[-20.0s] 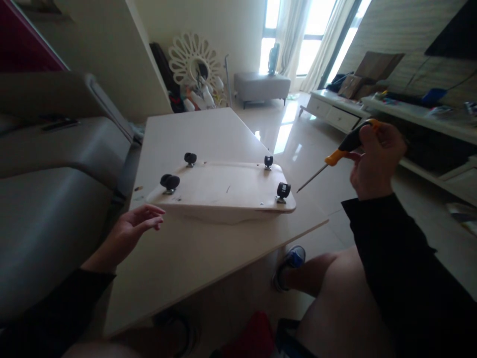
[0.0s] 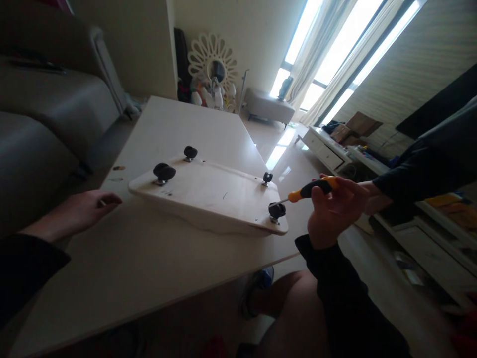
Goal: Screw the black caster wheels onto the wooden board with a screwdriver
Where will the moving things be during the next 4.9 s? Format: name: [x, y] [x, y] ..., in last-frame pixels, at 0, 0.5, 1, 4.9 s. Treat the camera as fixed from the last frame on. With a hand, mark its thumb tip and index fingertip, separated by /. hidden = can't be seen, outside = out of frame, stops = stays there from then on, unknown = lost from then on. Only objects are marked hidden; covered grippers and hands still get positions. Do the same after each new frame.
black and orange screwdriver: [300, 195] [300, 193] [290, 191] [244, 205]
left hand: [121, 201]/[117, 206] [116, 190]/[111, 194] [161, 211]/[156, 207] unknown
right hand: [312, 188]/[337, 184] [306, 188]/[328, 182] [310, 186]/[332, 174] [254, 201]/[268, 179]

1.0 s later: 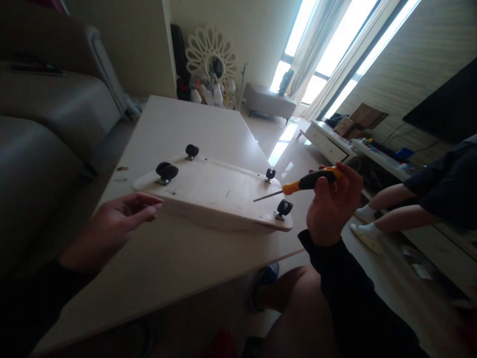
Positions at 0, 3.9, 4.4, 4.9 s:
black and orange screwdriver: [295, 186] [249, 201] [247, 202] [243, 199]
right hand: [315, 180]/[338, 167] [258, 197]/[271, 175] [258, 195]/[277, 178] [260, 186]/[276, 180]

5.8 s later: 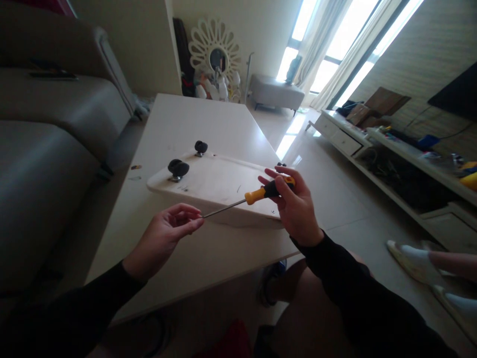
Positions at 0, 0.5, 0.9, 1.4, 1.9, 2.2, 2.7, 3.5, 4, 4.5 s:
black and orange screwdriver: [256, 196] [258, 190] [309, 165] [314, 174] [312, 173] [312, 174] stops
small metal screw: [201, 218] [204, 218] [260, 185] [288, 200] [291, 206] [292, 207] [292, 207] [288, 208] [292, 208] [293, 209]
right hand: [276, 179]/[278, 170] [277, 180]/[291, 168] [332, 154]/[362, 138] [322, 159]/[346, 130] [320, 156]/[337, 129] [321, 156]/[335, 130] [321, 158]/[335, 132] [326, 159]/[342, 133] [328, 157]/[346, 133] [325, 158]/[342, 132]

